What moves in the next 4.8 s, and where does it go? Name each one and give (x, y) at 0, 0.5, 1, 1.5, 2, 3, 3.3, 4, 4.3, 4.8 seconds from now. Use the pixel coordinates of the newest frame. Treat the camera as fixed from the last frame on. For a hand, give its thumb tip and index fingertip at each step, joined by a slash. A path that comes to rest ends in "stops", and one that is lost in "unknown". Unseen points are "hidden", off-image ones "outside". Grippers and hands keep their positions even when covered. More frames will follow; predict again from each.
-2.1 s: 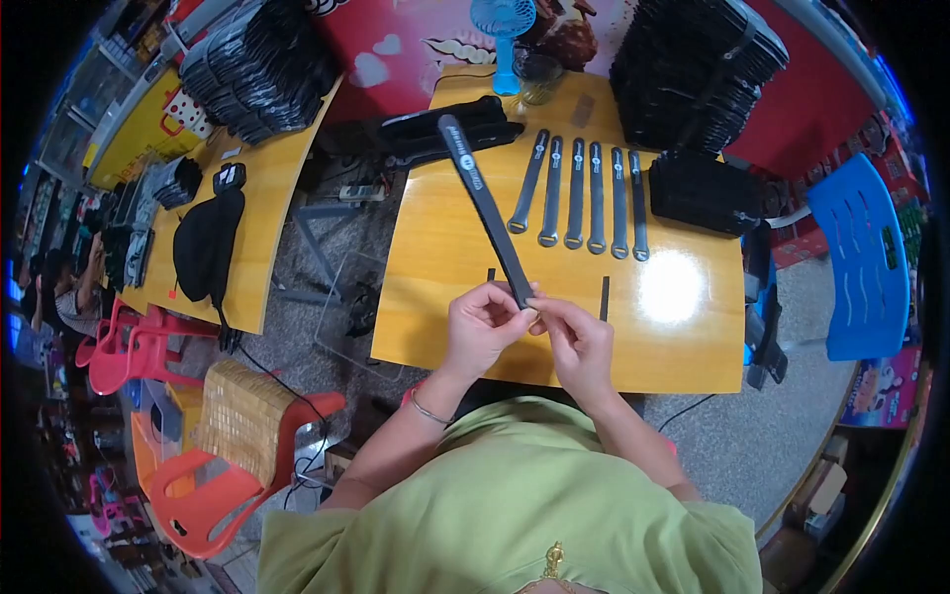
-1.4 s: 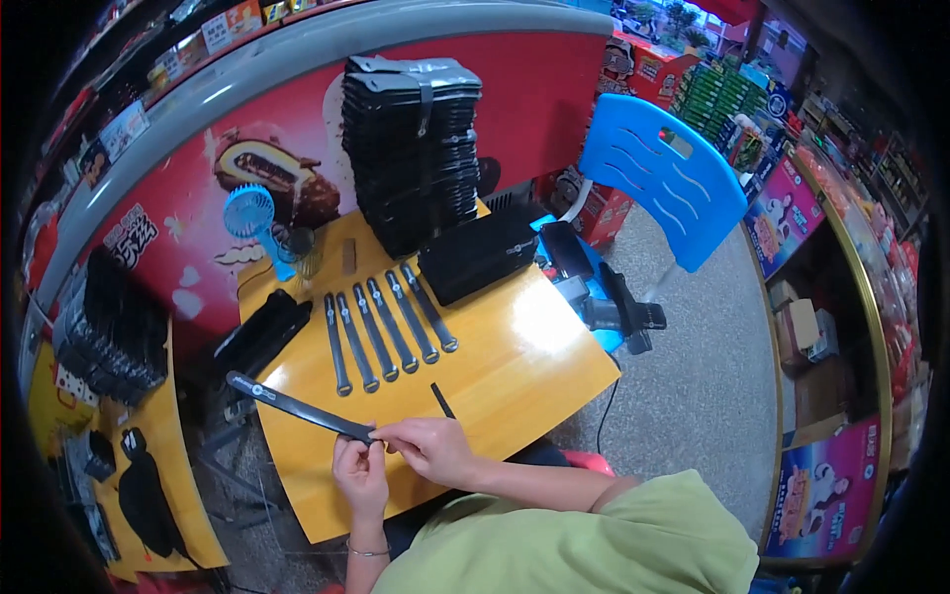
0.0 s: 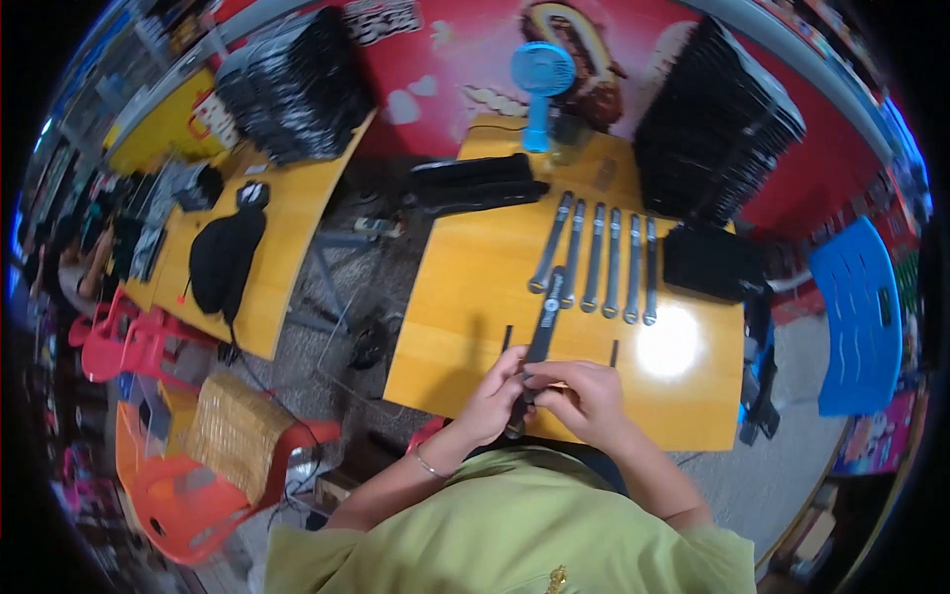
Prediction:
stack of gray logo straps: (540, 342) (554, 349) (433, 348) (435, 332) (496, 320) (469, 311) (469, 312) (466, 326) stops
gray logo strap: hidden (606, 278) (474, 280) (464, 265) (459, 270) stops
left hand: (524, 366)/(533, 350) (527, 385)/(537, 389) (427, 383)/(451, 365) (432, 371)/(458, 335) (504, 340)/(522, 321) (537, 353)/(533, 326) (541, 354)/(533, 329) stops
right hand: (540, 392)/(537, 372) (622, 249)/(618, 255) (489, 289)/(476, 278) (464, 295)/(454, 279) (543, 394)/(551, 361) (583, 388)/(573, 369) (581, 389)/(571, 368) (580, 380)/(574, 365) stops

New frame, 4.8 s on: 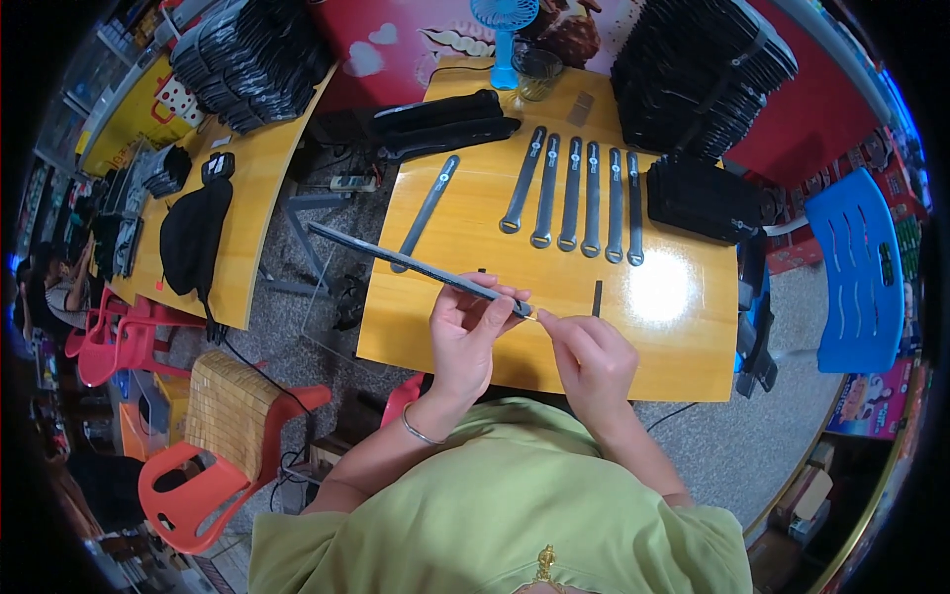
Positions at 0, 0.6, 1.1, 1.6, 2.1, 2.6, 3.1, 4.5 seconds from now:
stack of gray logo straps: (422, 269) (412, 288) (422, 303) (422, 321) (432, 328) (457, 331) (451, 310) (574, 332)
left hand: (511, 297)/(496, 274) (512, 301)/(494, 278) (510, 297)/(505, 269) (510, 298)/(501, 273) (519, 300)/(508, 278) (526, 293)/(519, 284) (529, 292)/(529, 279) (557, 372)/(535, 372)
right hand: (566, 327)/(552, 313) (549, 329)/(546, 305) (542, 323)/(540, 310) (532, 316)/(528, 307) (536, 307)/(537, 280) (552, 306)/(548, 278) (562, 296)/(539, 276) (619, 254)/(613, 245)

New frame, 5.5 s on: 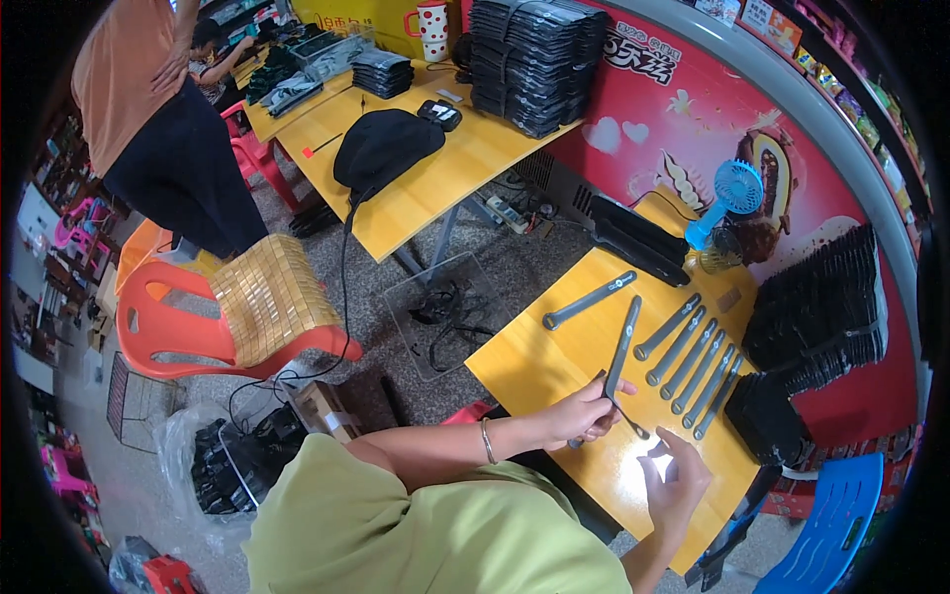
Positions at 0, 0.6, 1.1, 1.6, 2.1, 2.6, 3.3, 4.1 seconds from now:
stack of gray logo straps: (617, 365) (650, 392) (632, 441) (585, 414) (547, 322) (530, 311) (615, 292) (607, 280)
gray logo strap: hidden hidden (697, 424) (807, 459) (701, 387) (637, 312) (613, 323) (600, 306)
left hand: (616, 399)/(638, 382) (637, 437)/(656, 419) (613, 460)/(629, 463) (550, 432)/(554, 442) (530, 323)/(557, 365) (518, 311)/(545, 345) (592, 304)/(597, 290) (584, 294)/(589, 284)
right hand: (643, 453)/(667, 428) (636, 431)/(641, 421) (738, 407)/(733, 404) (814, 454)/(829, 443) (750, 386)/(757, 377) (633, 332)/(637, 324) (601, 344)/(607, 330) (584, 332)/(592, 318)

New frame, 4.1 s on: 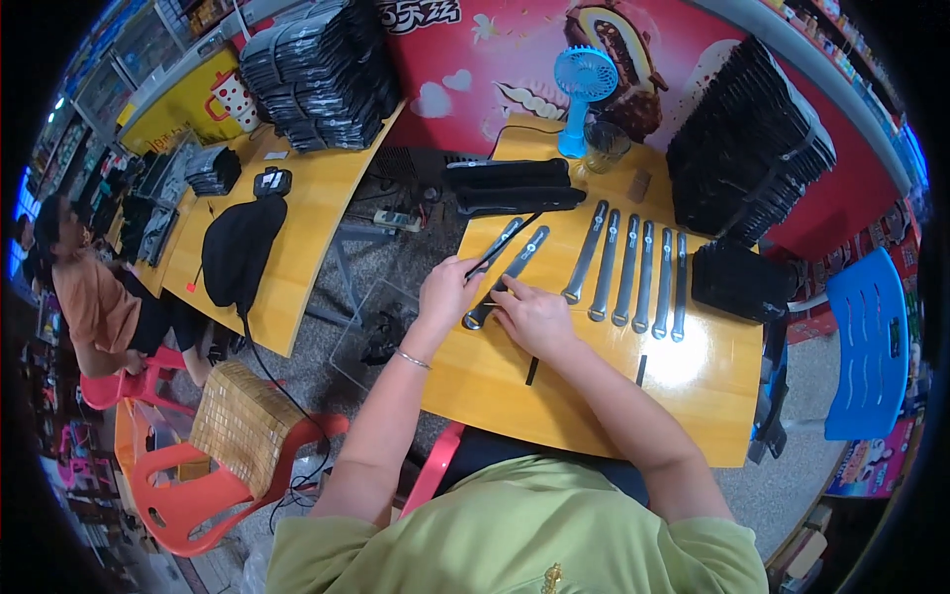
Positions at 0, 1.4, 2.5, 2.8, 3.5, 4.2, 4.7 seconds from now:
stack of gray logo straps: (500, 248) (516, 315) (502, 363) (495, 363) (498, 375) (499, 404) (508, 413)
thin wooden stick: hidden hidden (633, 403) (586, 380) (582, 375) (577, 373) (591, 379)
left hand: (486, 274)/(485, 261) (582, 366)/(583, 333) (572, 365)/(563, 338) (557, 359)/(543, 334) (561, 353)/(548, 333) (566, 346)/(559, 368) (572, 357)/(567, 374)
right hand: (504, 311)/(504, 294) (618, 390)/(616, 368) (605, 387)/(609, 381) (588, 379)/(589, 373) (591, 369)/(588, 366) (585, 371)/(578, 368) (599, 368)/(599, 347)

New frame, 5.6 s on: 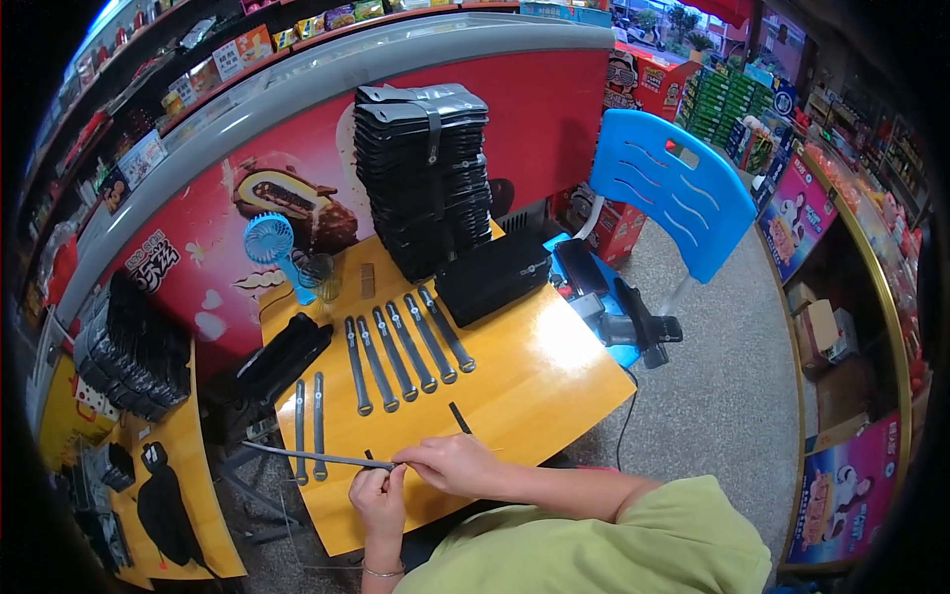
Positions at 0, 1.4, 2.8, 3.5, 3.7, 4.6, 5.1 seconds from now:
stack of gray logo straps: (324, 457) (334, 435) (349, 437) (344, 456) (349, 450) (381, 465) (382, 441)
gray logo strap: hidden hidden hidden hidden hidden (406, 465) (380, 442)
left hand: (405, 463)/(396, 471) (414, 476)/(400, 488) (401, 491)/(393, 507) (398, 493)/(392, 506) (402, 494)/(396, 505) (417, 498)/(409, 510) (410, 483)/(409, 464)
right hand: (419, 460)/(405, 452) (422, 468)/(412, 465) (401, 481)/(396, 473) (400, 485)/(387, 475) (405, 483)/(391, 472) (399, 439)/(401, 438) (405, 496)/(383, 482)

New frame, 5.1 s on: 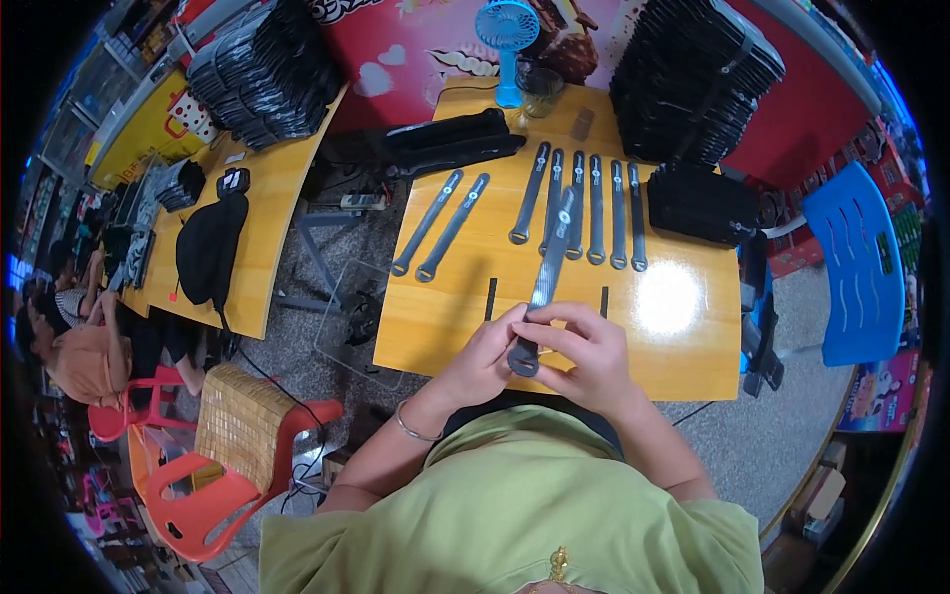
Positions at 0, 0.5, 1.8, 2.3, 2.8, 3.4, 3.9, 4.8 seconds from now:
stack of gray logo straps: (548, 279) (536, 294) (327, 324) (346, 322) (494, 357) (650, 338) (641, 329) (558, 355)
gray logo strap: (548, 279) (564, 308) (490, 211) (480, 230) stops
thin wooden stick: hidden hidden hidden hidden (606, 346) hidden hidden (705, 262)
left hand: (541, 341)/(548, 319) (544, 335)/(555, 333) (328, 362)/(350, 362) (347, 364)/(367, 366) (482, 375)/(502, 380) (622, 379)/(628, 361) (609, 355)/(606, 350) (510, 347)/(510, 343)
right hand: (533, 353)/(530, 324) (558, 310)/(549, 299) (494, 245)/(485, 233) (477, 270)/(472, 253) (539, 314)/(530, 318) (685, 298)/(693, 287) (701, 278)/(699, 275) (621, 351)/(607, 340)

